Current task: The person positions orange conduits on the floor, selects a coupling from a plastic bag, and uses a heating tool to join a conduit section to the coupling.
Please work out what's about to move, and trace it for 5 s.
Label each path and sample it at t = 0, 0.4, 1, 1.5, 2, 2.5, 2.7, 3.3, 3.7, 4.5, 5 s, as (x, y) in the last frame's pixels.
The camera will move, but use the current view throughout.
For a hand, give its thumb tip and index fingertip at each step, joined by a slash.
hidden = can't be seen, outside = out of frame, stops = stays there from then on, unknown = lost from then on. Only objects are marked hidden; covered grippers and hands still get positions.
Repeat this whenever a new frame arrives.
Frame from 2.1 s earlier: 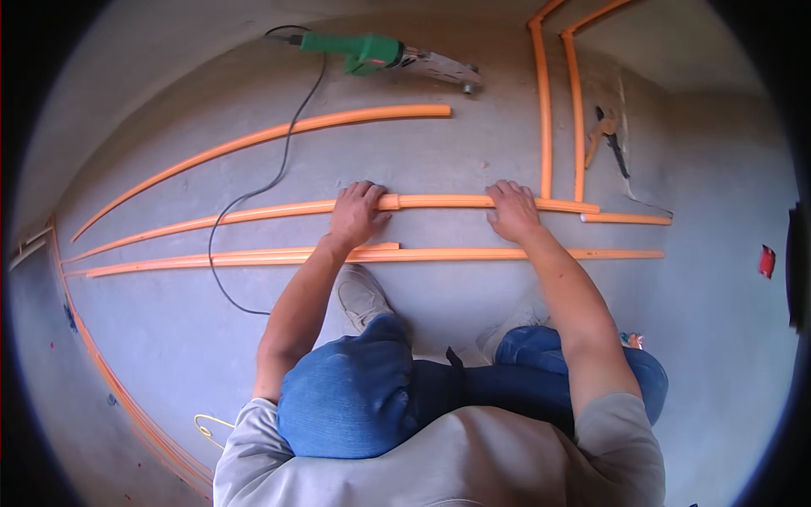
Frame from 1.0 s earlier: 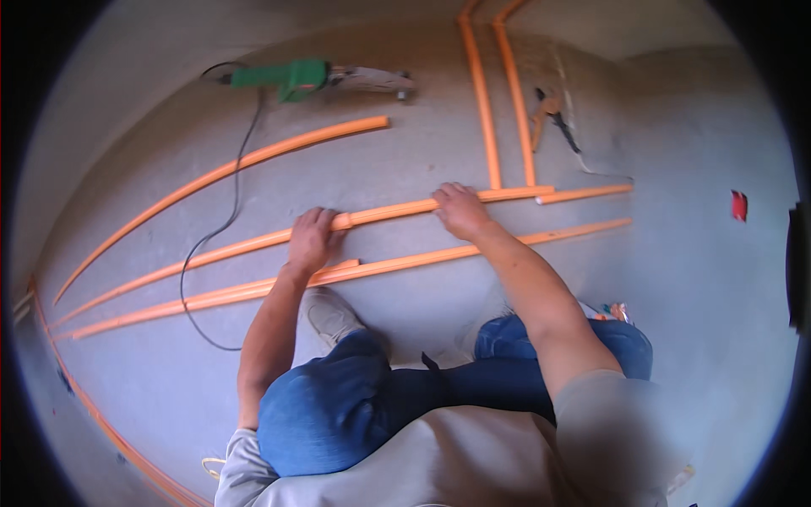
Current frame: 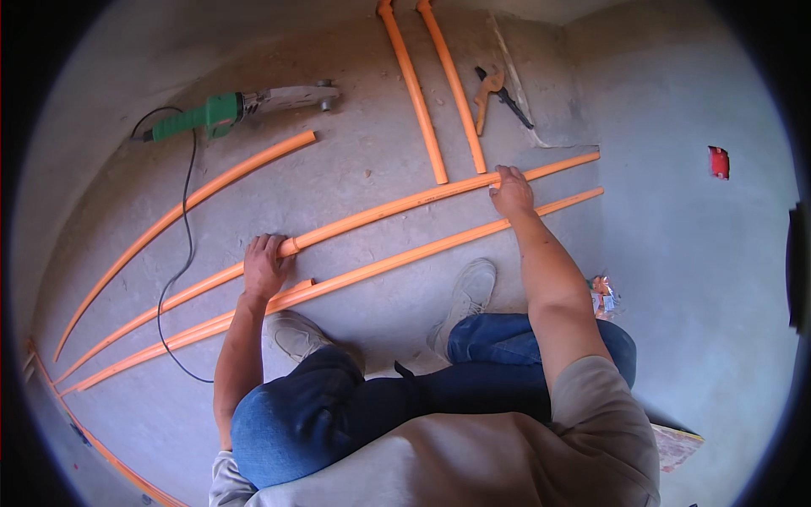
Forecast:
long orange pipe with coupling: (289, 247) (288, 245) (292, 243) (301, 238) (299, 237) (298, 240) (300, 240) (306, 241) (297, 242) stops
left hand: (288, 253)/(283, 238) (288, 252)/(283, 236) (287, 253)/(279, 236) (287, 255)/(274, 236) (299, 245)/(293, 227) (299, 246)/(293, 227) (299, 246)/(294, 228) (302, 247)/(297, 228) (299, 249)/(292, 228) (296, 249)/(290, 229) (293, 253)/(285, 230)

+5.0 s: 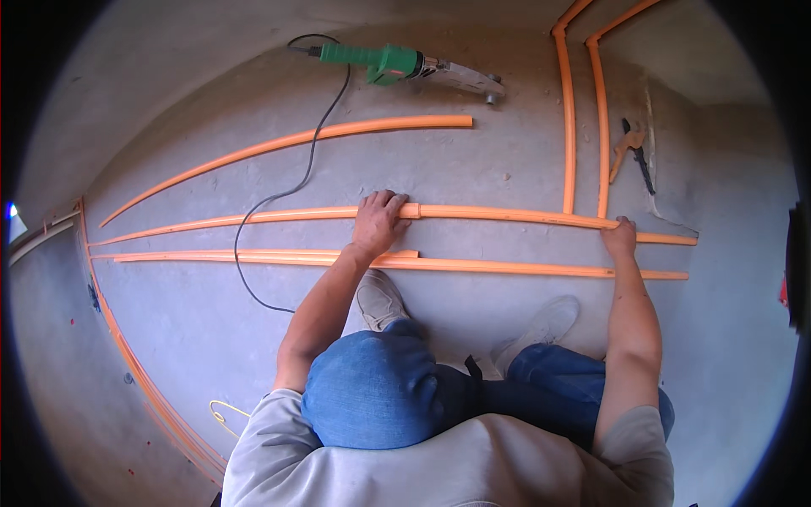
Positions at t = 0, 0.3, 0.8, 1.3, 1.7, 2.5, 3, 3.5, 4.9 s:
long orange pipe with coupling: (409, 210) (411, 211) (417, 208) (442, 201) (427, 206) (401, 209) (403, 209) (410, 209) (400, 208)
left hand: (407, 221)/(407, 197) (398, 243)/(394, 214) (407, 310)/(399, 309) (411, 304)/(404, 303) (407, 301)/(403, 300) (403, 300)/(395, 302) stops

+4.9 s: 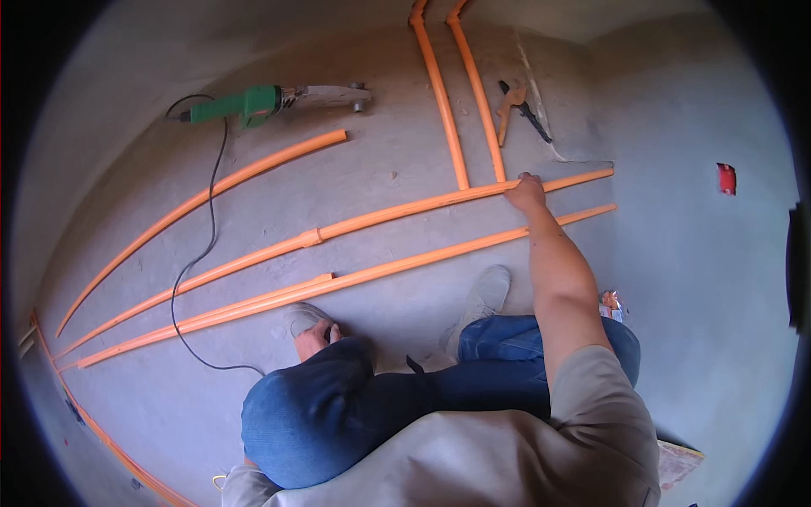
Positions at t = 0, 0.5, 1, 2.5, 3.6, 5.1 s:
long orange pipe with coupling: (312, 237) (332, 230) (310, 241) stops
left hand: (336, 325)/(330, 324) (292, 257)/(323, 247) (216, 221)/(280, 192) (147, 376)/(126, 362) (68, 435)/(89, 413) unknown
right hand: (510, 189)/(521, 174) (516, 188)/(531, 173) (346, 125)/(355, 66) (260, 227)/(250, 202) (302, 134)/(297, 124) unknown

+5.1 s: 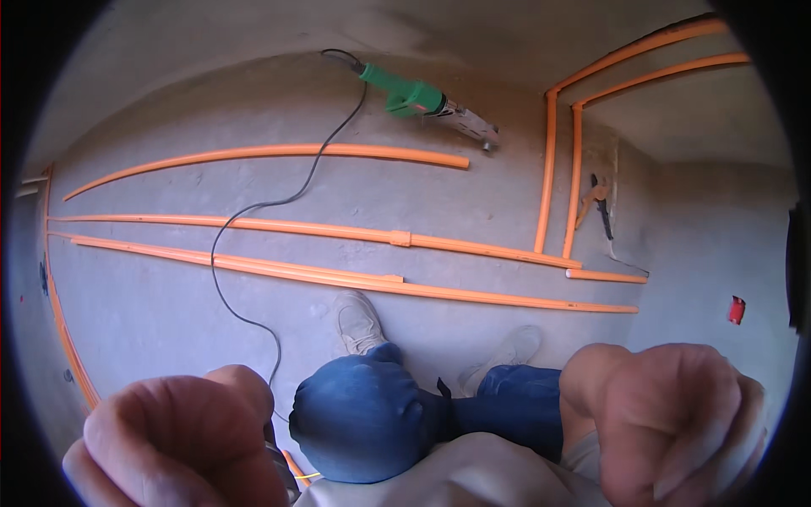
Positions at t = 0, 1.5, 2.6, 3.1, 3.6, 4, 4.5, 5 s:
clear plastic bag of orange fittings: hidden (596, 398) (596, 398) (594, 394) (610, 394) (676, 381) (676, 382) (653, 383)
right hand: (692, 503)/(702, 500) (570, 453)/(570, 452) (542, 448)/(543, 450) (600, 398)/(604, 401) (615, 402)/(620, 397) (689, 395)/(688, 393) (702, 419)/(706, 410) (680, 405)/(680, 395)

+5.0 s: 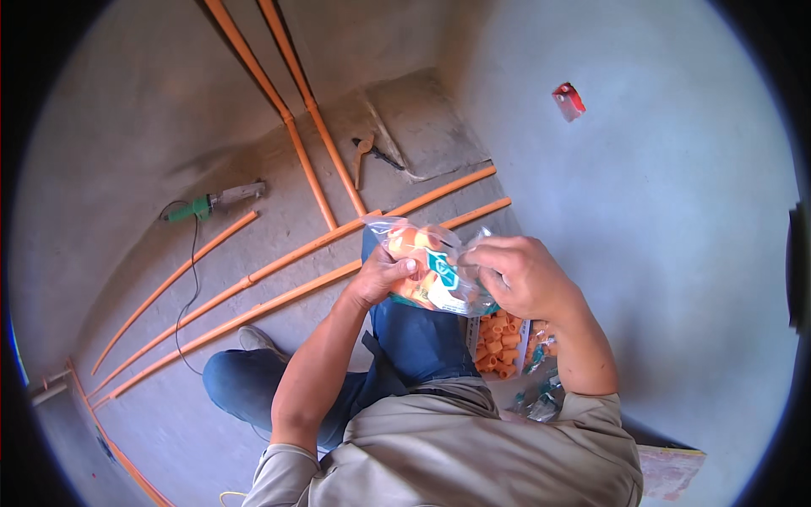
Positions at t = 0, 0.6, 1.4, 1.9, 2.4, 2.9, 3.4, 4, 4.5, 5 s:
clear plastic bag of orange fittings: (430, 266) (430, 259) (436, 263) (466, 255) (514, 267) hidden hidden (557, 323) (557, 323) hidden
orange cross pipe fitting: hidden hidden hidden (532, 249) (520, 270) (489, 218) (463, 179) (382, 174) (431, 203) (402, 194)
left hand: (417, 260)/(428, 238) (406, 250)/(416, 244) (398, 246)/(416, 251) (408, 241)/(423, 233) (448, 260)/(441, 249) (390, 258)/(387, 245) (215, 380)/(208, 373) (265, 284)/(260, 278) (339, 249)/(334, 233) (322, 250)/(323, 233)
right hand: (484, 269)/(463, 257) (450, 258)/(441, 242) (452, 281)/(450, 267) (521, 259)/(535, 235) (518, 282)/(520, 258) (535, 315)/(532, 309) (459, 190)/(458, 173) (374, 177)/(380, 161) (422, 209)/(435, 197) (394, 196)/(403, 189)

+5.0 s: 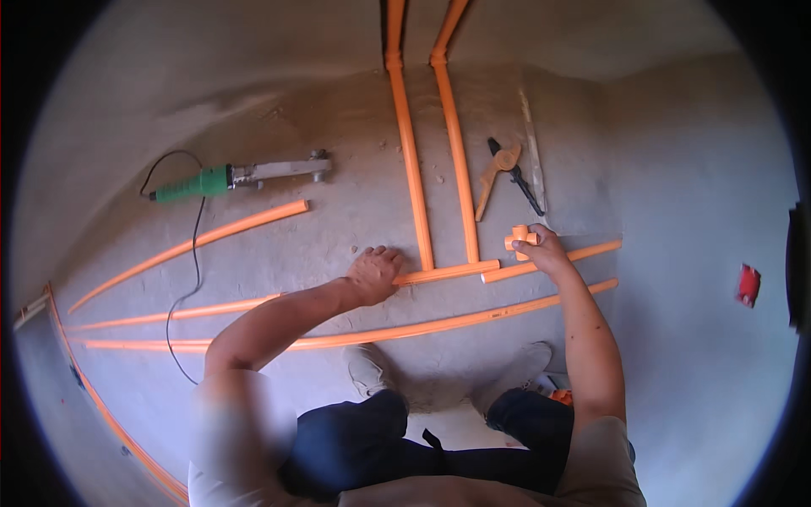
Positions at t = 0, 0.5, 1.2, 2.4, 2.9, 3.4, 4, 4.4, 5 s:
orange cross pipe fitting: (521, 242) (522, 231) (522, 231) (522, 231) (522, 231) (522, 231) (522, 231) (483, 263) (424, 296)
orange and black pipe cutter: (506, 164) (506, 164) (506, 164) (506, 164) (506, 164) (506, 164) (515, 165) (527, 184) (440, 274)
left hand: (396, 284)/(401, 258) (412, 285)/(409, 263) (418, 276)/(415, 264) (418, 271)/(411, 265) stops
right hand: (512, 241)/(520, 231) (469, 240)/(476, 232) (423, 245)/(438, 244) (421, 246)/(436, 243) (420, 247)/(436, 241) (449, 224)/(467, 210) (507, 189)/(532, 169) (520, 217)/(520, 202) (433, 302)/(455, 283)

